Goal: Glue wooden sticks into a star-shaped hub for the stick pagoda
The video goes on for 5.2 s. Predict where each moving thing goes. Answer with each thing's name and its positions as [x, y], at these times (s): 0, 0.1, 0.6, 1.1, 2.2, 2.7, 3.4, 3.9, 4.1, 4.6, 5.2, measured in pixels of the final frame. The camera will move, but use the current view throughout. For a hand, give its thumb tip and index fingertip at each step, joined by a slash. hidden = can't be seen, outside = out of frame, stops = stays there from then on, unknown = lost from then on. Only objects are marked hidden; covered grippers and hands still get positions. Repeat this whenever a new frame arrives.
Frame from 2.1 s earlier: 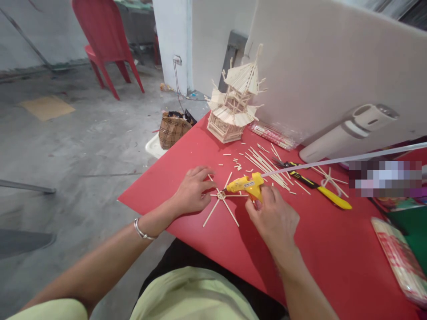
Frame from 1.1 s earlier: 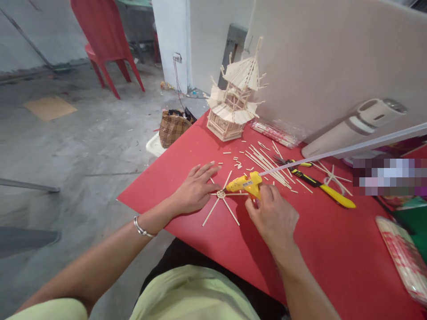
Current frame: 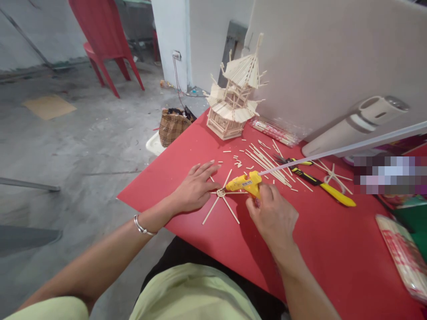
left hand: [206, 190]/[221, 188] [206, 190]/[222, 188] [206, 190]/[221, 189] [206, 190]/[221, 188] [206, 190]/[221, 189] [206, 190]/[221, 189] [206, 191]/[222, 188] [206, 191]/[222, 188] [206, 191]/[222, 188] [211, 191]/[222, 189] [217, 193]/[221, 189]

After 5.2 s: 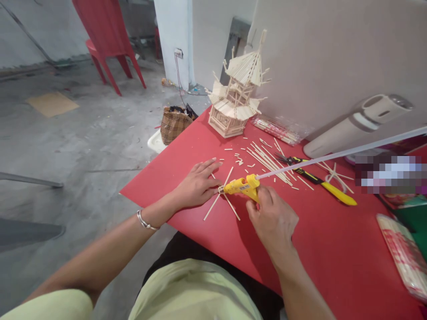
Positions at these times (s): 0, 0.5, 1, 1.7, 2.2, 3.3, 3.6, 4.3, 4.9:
yellow hot glue gun: [245, 186] [245, 186] [249, 187] [249, 185] [249, 185] [251, 182] [251, 182] [251, 182] [258, 177]
right hand: [259, 197]/[258, 189] [259, 197]/[258, 189] [264, 199]/[263, 191] [253, 195]/[262, 187] [250, 195]/[262, 187] [251, 190]/[262, 184] [252, 190]/[263, 183] [251, 191]/[261, 185] [249, 187]/[260, 183]

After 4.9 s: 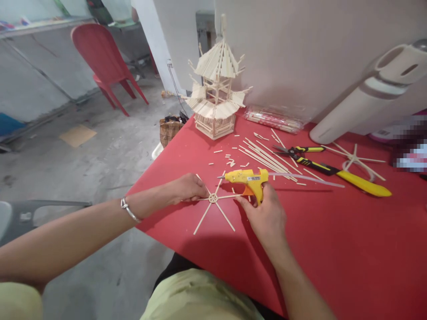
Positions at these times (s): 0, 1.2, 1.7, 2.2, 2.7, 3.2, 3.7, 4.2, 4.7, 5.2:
yellow hot glue gun: [250, 180] [244, 179] [244, 179] [247, 178] [253, 178] [286, 192] [302, 207] [301, 212] stops
left hand: [208, 197]/[199, 199] [213, 197]/[200, 198] [212, 196]/[201, 199] [211, 196]/[202, 201] [210, 203]/[209, 201] [208, 199]/[208, 198] stops
right hand: [239, 193]/[255, 186] [237, 189]/[253, 182] [237, 189]/[253, 181] [239, 190]/[254, 183] [250, 192]/[262, 182] [292, 211]/[297, 201] [306, 224]/[316, 217] [217, 207]/[215, 208] [220, 207]/[217, 206] [224, 206]/[217, 201]

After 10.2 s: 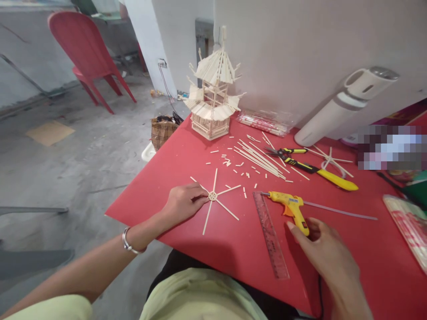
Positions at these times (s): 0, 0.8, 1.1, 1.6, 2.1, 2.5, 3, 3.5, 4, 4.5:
left hand: [206, 197]/[209, 196] [206, 189]/[207, 193] [213, 188]/[208, 195] [212, 192]/[209, 196] [212, 192]/[210, 196] [213, 191]/[209, 197] [200, 191]/[201, 194] [201, 197]/[206, 196] stops
right hand: [292, 223]/[303, 222] [250, 215]/[247, 214] [229, 211]/[225, 210] stops

